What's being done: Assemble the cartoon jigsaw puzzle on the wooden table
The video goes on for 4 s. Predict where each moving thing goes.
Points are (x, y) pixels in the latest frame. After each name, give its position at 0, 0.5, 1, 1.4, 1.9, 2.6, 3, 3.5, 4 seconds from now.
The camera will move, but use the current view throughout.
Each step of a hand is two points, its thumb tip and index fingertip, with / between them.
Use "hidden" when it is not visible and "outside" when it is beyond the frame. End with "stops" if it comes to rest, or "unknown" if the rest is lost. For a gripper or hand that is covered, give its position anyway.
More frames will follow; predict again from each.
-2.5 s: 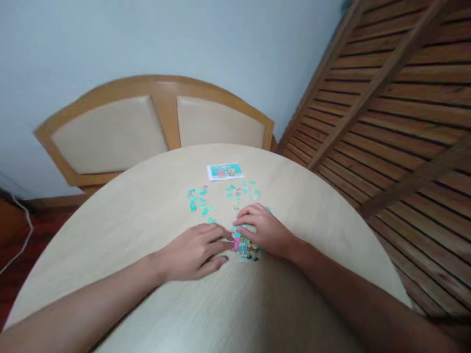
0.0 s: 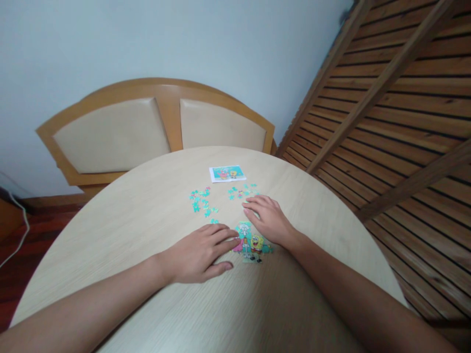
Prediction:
teal and pink puzzle piece: (241, 196) (241, 196) (233, 212) (229, 221) (224, 227) (225, 230) (225, 236) (227, 240) (223, 239)
left hand: (233, 269)/(245, 245) (235, 269)/(247, 244) (229, 250)/(237, 238) (225, 241)/(232, 225) (221, 232)/(225, 222) (222, 230)/(230, 223) (226, 237)/(231, 232) (226, 239)/(229, 242) (221, 236)/(230, 241)
right hand: (245, 210)/(242, 207) (241, 211)/(239, 196) (237, 224)/(230, 214) (239, 235)/(228, 224) (233, 255)/(232, 229) (231, 259)/(230, 226) stops

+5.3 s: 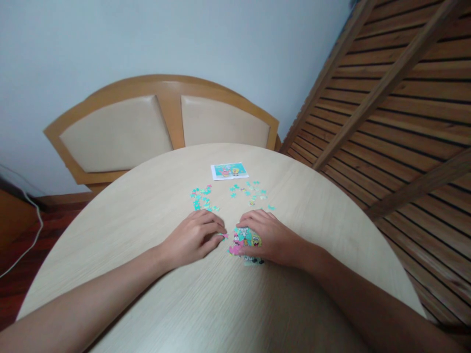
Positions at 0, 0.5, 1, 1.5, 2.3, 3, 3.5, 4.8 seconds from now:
pink-tipped puzzle piece: (209, 187) (209, 187) (209, 187) (217, 194) (231, 224) (230, 239) (231, 238) (234, 240)
left hand: (222, 236)/(227, 236) (215, 216)/(214, 198) (216, 213)/(212, 194) (219, 218)/(221, 200) (227, 234)/(235, 227) (230, 238)/(235, 235) (234, 241)/(238, 233) (236, 241)/(240, 232)
right hand: (235, 255)/(236, 232) (235, 253)/(236, 230) (236, 250)/(236, 230) (238, 246)/(236, 230) (243, 245)/(240, 229) (246, 248)/(241, 233) (245, 249)/(238, 233) (242, 250)/(240, 234)

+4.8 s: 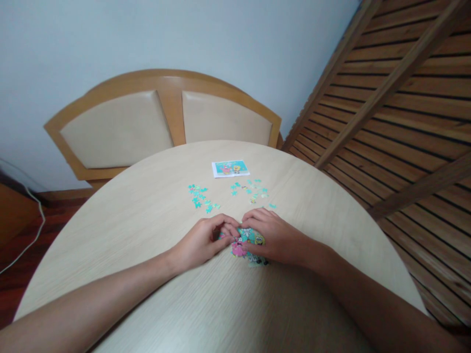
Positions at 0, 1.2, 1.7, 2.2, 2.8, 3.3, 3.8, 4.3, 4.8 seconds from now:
teal and pink puzzle piece: (222, 235) (222, 235) (222, 235) (220, 237) (226, 241) stops
left hand: (236, 239)/(241, 230) (233, 250)/(240, 249) (228, 257)/(240, 254) (223, 243)/(230, 232) (227, 244)/(235, 239) (231, 247)/(235, 239) (230, 248)/(230, 248) (230, 249)/(232, 249) (201, 202)/(198, 191)

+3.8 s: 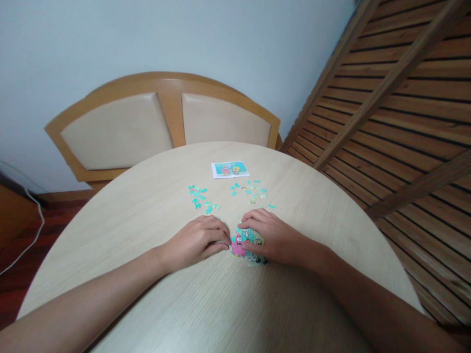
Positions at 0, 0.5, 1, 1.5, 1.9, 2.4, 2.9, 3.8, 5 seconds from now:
pale teal puzzle piece: hidden hidden hidden (189, 200) (201, 214) (219, 235) (219, 228) (228, 233) (230, 235)
left hand: (230, 248)/(230, 249) (230, 249)/(232, 249) (201, 203)/(198, 192) (193, 205)/(189, 201) (204, 232)/(206, 233) (218, 236)/(226, 229) (220, 229)/(225, 221) (227, 230)/(231, 231) (229, 232)/(232, 232)

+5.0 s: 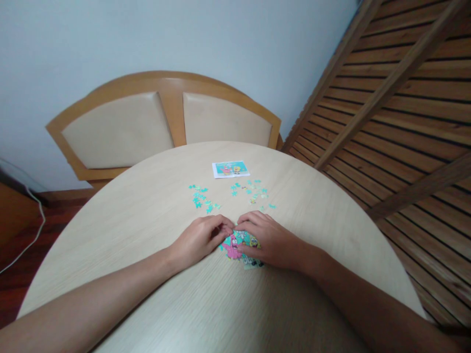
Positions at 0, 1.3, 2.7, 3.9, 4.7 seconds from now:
assembled cartoon puzzle section: (244, 246) (247, 245) (242, 238) (239, 228) (238, 228)
yellow and purple puzzle piece: (244, 186) (244, 186) (255, 218) (236, 269) (236, 266)
left hand: (229, 232)/(233, 232) (230, 256)/(238, 245) (224, 248)/(235, 237) (225, 251)/(231, 243) (239, 277)/(238, 266)
right hand: (238, 248)/(233, 233) (253, 212)/(251, 203) (261, 219)/(253, 216) (242, 271)/(240, 278) (242, 240)/(243, 240)

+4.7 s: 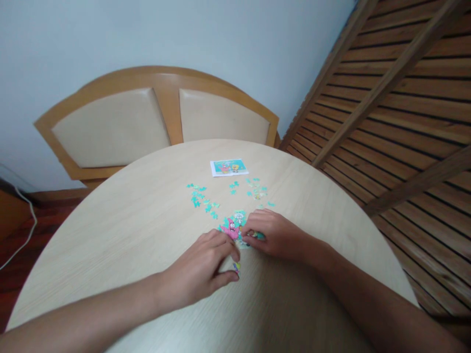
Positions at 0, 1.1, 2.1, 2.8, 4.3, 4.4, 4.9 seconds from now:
yellow and purple puzzle piece: (236, 266) (231, 243) (231, 242) hidden hidden hidden hidden
yellow-green puzzle piece: (258, 197) (258, 197) (258, 197) (262, 209) (247, 247) (246, 247) (242, 248)
left hand: (240, 276)/(238, 265) (231, 248)/(231, 243) (230, 253)/(232, 247) (228, 247)/(231, 240) stops
right hand: (242, 239)/(243, 239) (242, 239)/(236, 233) (265, 209)/(263, 210) (262, 213)/(261, 215) (254, 245)/(247, 249) (252, 247)/(251, 244) (249, 250)/(241, 249)

